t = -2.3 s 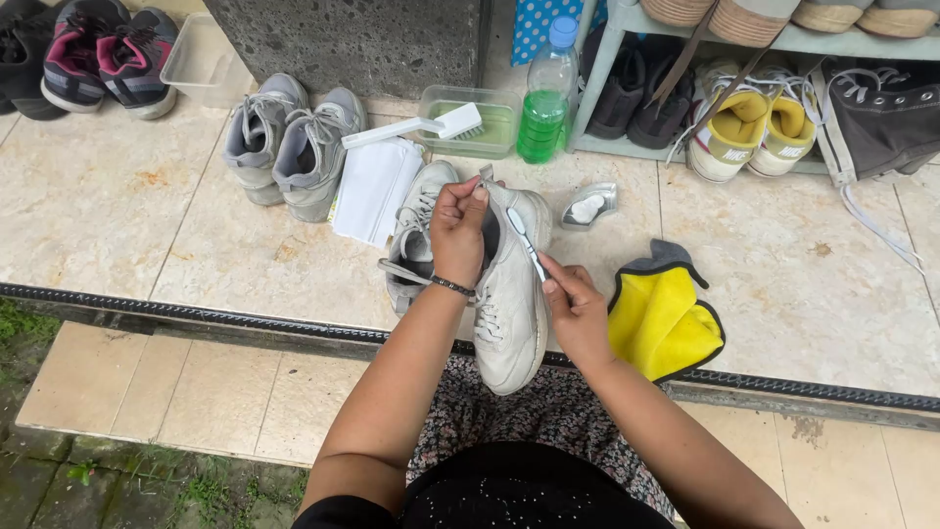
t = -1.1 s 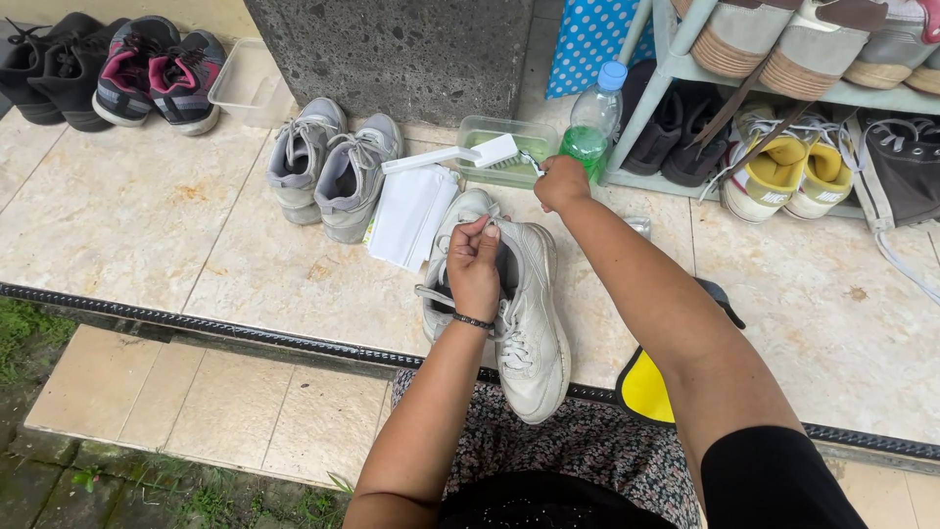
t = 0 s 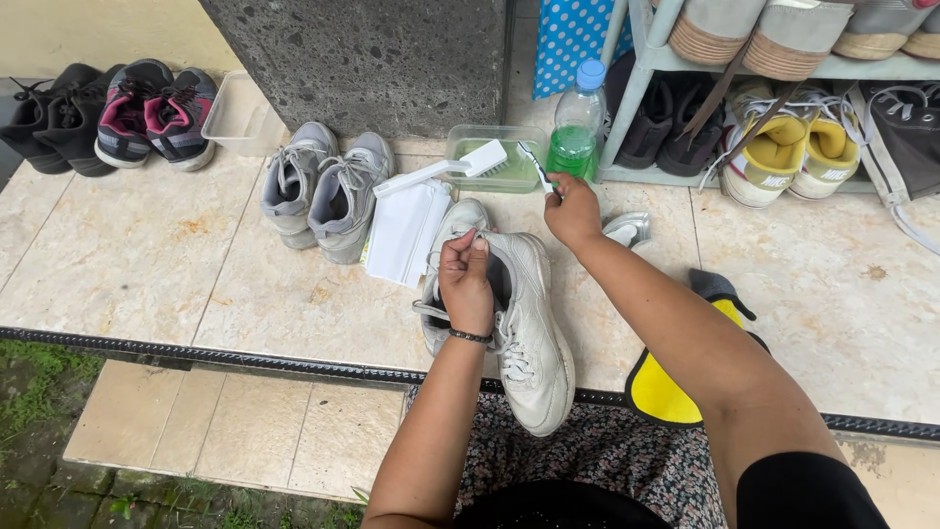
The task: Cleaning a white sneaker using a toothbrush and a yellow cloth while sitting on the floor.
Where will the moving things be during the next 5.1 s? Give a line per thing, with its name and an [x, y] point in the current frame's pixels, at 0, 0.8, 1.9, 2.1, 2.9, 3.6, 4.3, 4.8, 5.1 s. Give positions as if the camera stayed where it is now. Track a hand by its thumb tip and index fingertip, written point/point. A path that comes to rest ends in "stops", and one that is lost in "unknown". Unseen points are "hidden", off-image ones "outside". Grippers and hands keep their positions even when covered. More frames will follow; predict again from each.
white and black toothbrush: [540, 173] [552, 284] [561, 312] [551, 327] [550, 346] [566, 294] [565, 288] [562, 302] [556, 325]
left hand: [478, 245]/[474, 237] [491, 245]/[487, 241] [502, 236]/[499, 231] [489, 233]/[486, 228] [486, 234]/[484, 228] [494, 241]/[491, 233] [504, 241]/[502, 234] [505, 238]/[502, 231] [500, 227]/[496, 221]
right hand: [553, 198]/[548, 179] [567, 326]/[566, 297] [578, 355]/[575, 328] [572, 373]/[566, 347] [573, 385]/[564, 362] [576, 337]/[574, 312] [581, 329]/[577, 304] [572, 345]/[571, 319] [575, 367]/[568, 344]

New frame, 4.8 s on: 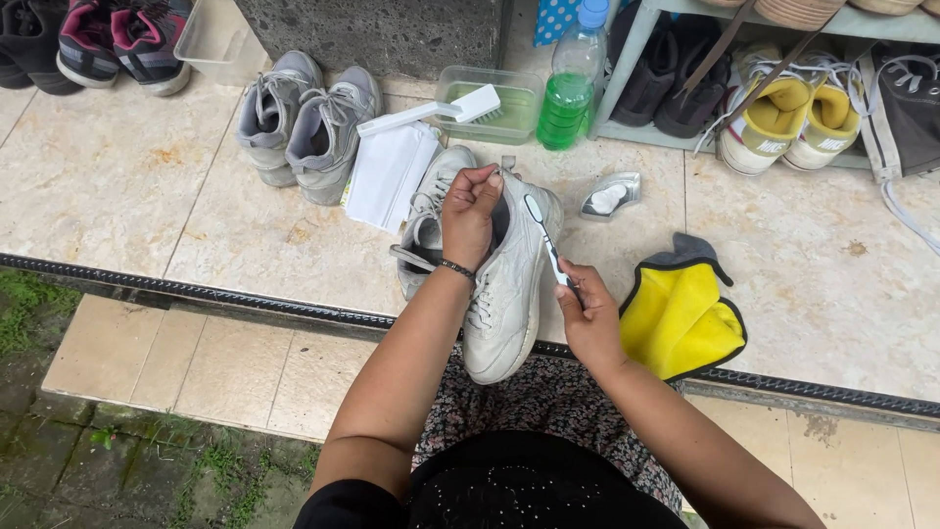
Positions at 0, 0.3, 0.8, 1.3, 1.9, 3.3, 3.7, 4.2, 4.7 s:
white sneaker: [508, 282] [507, 269] [516, 261] [520, 261] [520, 268] [526, 272] [551, 258] [551, 258] [554, 249]
white and black toothbrush: [549, 245] [541, 268] [547, 254] [563, 279] [555, 254] [558, 267] [550, 255] [554, 282] [561, 268]
left hand: [496, 177]/[493, 169] [491, 165]/[487, 158] [503, 160]/[501, 155] [524, 193]/[517, 182] [528, 254]/[530, 236] [531, 221]/[524, 198] [524, 228]/[518, 203] [517, 240]/[499, 225] [522, 250]/[505, 240]
right hand: [556, 288]/[557, 262] [557, 311]/[552, 288] [556, 293]/[555, 265] [575, 324]/[574, 297] [562, 299]/[563, 269] [566, 299]/[564, 275] [557, 304]/[561, 273] [566, 334]/[564, 302] [568, 320]/[569, 287]

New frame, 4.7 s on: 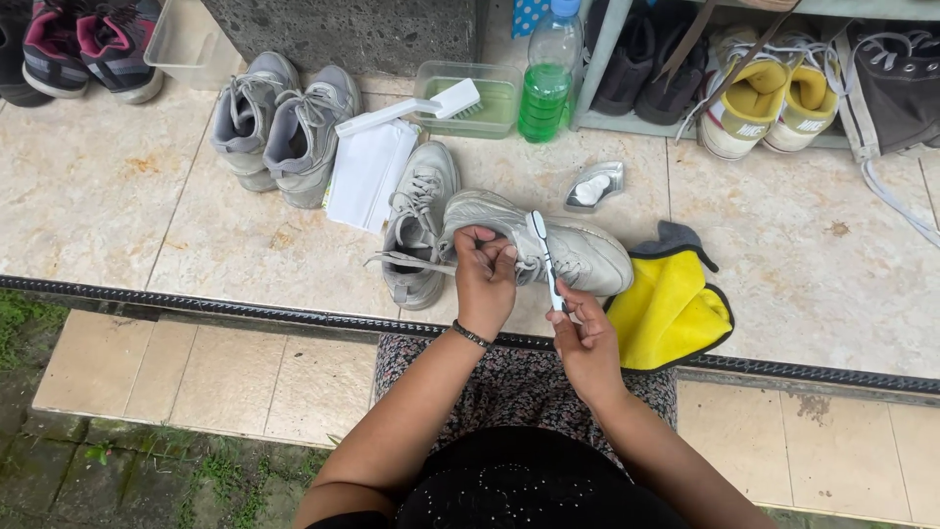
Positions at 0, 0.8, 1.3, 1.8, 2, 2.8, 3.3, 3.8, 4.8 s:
white sneaker: [540, 244] [531, 247] [534, 247] [531, 253] [519, 250] [494, 245] stops
white and black toothbrush: [548, 263] [580, 283] [553, 294] [564, 285] [590, 276] [544, 284] [514, 281] [557, 259] [566, 267]
left hand: [509, 247]/[491, 238] [502, 260]/[486, 266] [500, 264]/[484, 267] [492, 245]/[498, 258] [487, 254]/[494, 265] [479, 258]/[492, 266] [467, 258]/[485, 266] [475, 260]/[491, 271] [527, 307]/[527, 302]
right hand: [558, 315]/[557, 282] [587, 333]/[589, 301] [567, 346]/[565, 314] [579, 330]/[577, 299] [600, 321]/[604, 289] [558, 321]/[556, 287] [533, 322]/[526, 285] [567, 301]/[566, 266] [575, 306]/[576, 270]

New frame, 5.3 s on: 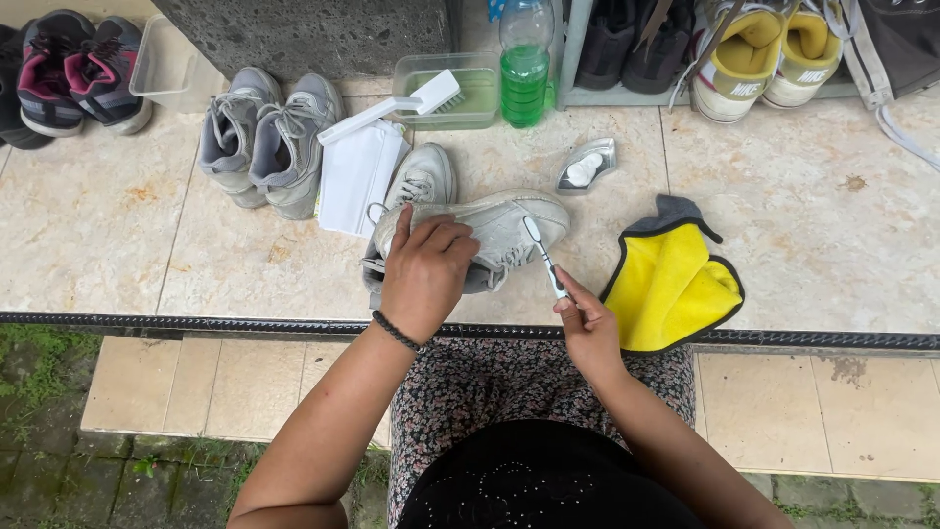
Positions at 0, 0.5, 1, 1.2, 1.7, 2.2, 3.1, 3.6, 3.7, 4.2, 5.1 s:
white and black toothbrush: [546, 259] [519, 282] [514, 284] [545, 258] [561, 251] [513, 270] [528, 247] [506, 256] [542, 226] [511, 268] [535, 261]
left hand: [468, 248]/[471, 247] [474, 251]/[472, 258] [472, 256]/[473, 256] [473, 261]/[475, 259] [474, 262]/[475, 258] [472, 265]/[474, 262] [481, 269]/[482, 272] [483, 268]/[480, 276] [481, 268]/[479, 279] [483, 268]/[480, 278] [471, 260]/[475, 257]
right hand: [562, 298]/[559, 265] [541, 320]/[532, 288] [534, 326]/[526, 292] [556, 303]/[556, 268] [569, 294]/[572, 261] [537, 312]/[530, 279] [552, 282]/[542, 251] [536, 289]/[521, 260] [567, 263]/[556, 232] [545, 300]/[531, 273] [554, 303]/[549, 270]

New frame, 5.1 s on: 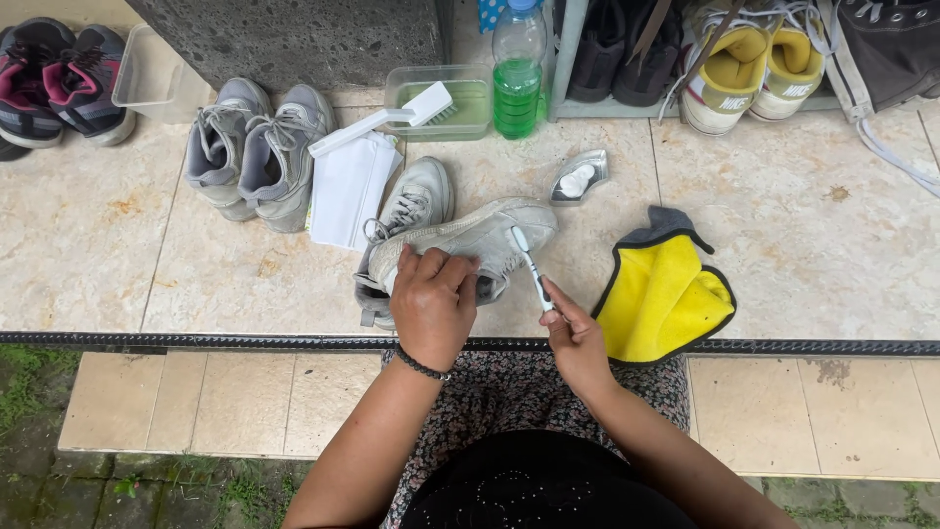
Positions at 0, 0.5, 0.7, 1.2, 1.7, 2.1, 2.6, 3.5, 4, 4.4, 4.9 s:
white sneaker: [468, 247] [468, 246] [465, 243] [463, 243] [463, 243] [466, 254] [463, 254] [464, 243] [524, 225] [516, 255] [510, 258]
white and black toothbrush: [533, 270] [511, 275] [531, 257] [562, 240] [513, 264] [541, 249] [539, 263] [520, 271] [568, 255] [567, 264] [552, 262]
left hand: [470, 271]/[473, 268] [465, 267]/[466, 260] [464, 266]/[465, 260] [464, 265]/[464, 260] [464, 269]/[464, 266] [475, 272]/[471, 296] [472, 272]/[467, 292] [464, 263]/[464, 275] [486, 243]/[477, 252] [486, 231]/[480, 226] [482, 234]/[483, 232]
right hand: [552, 312]/[547, 279] [538, 313]/[535, 278] [546, 299]/[544, 262] [573, 282]/[573, 245] [539, 304]/[530, 268] [571, 286]/[560, 255] [567, 296]/[553, 267] [541, 314]/[534, 280] [589, 304]/[585, 266] [593, 308]/[583, 272] [595, 289]/[572, 267]

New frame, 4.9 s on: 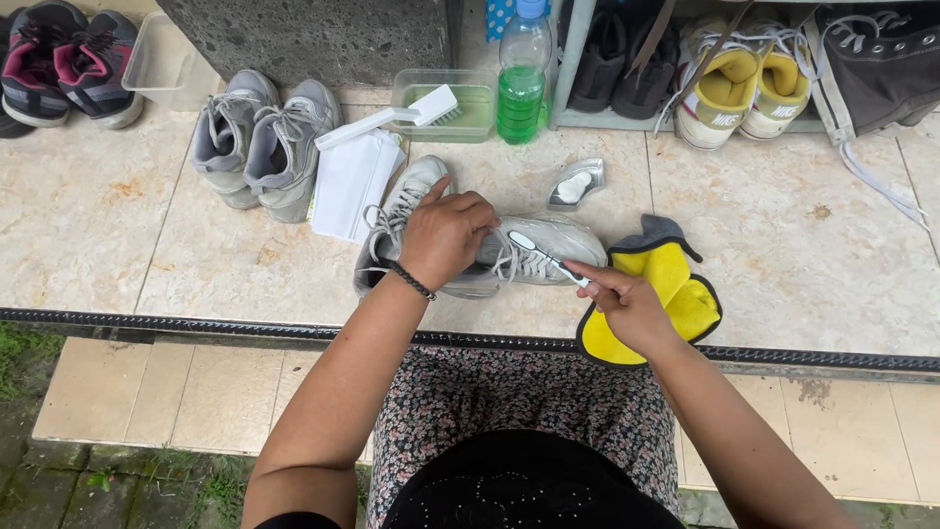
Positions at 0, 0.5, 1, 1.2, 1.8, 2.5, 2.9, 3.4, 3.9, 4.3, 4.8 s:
white sneaker: [511, 253] [501, 248] [505, 244] [499, 246] [493, 248] [481, 256] stops
white and black toothbrush: [551, 260] [583, 251] [544, 251] [582, 253] [577, 249] [534, 233] [523, 231] [520, 235] [536, 252] [523, 251] [529, 219]
white sneaker: [398, 222] [398, 222] [391, 226] [388, 231] [388, 237] [384, 241] [384, 241] [392, 239] stops
left hand: [485, 228]/[486, 226] [476, 231]/[472, 232] [482, 229]/[483, 229] [475, 232]/[475, 233] [458, 239]/[462, 237] [443, 250]/[444, 246] [463, 236]/[475, 241] [484, 252]/[482, 239] [477, 245]/[478, 237] stops
right hand: [591, 288]/[571, 265] [619, 282]/[602, 257] [579, 287]/[567, 260] [608, 286]/[595, 260] [586, 291]/[584, 260] [556, 266]/[546, 239] [553, 264]/[537, 239] [558, 262]/[537, 240] [575, 279]/[553, 258] [558, 280]/[538, 258] [550, 256]/[534, 232]

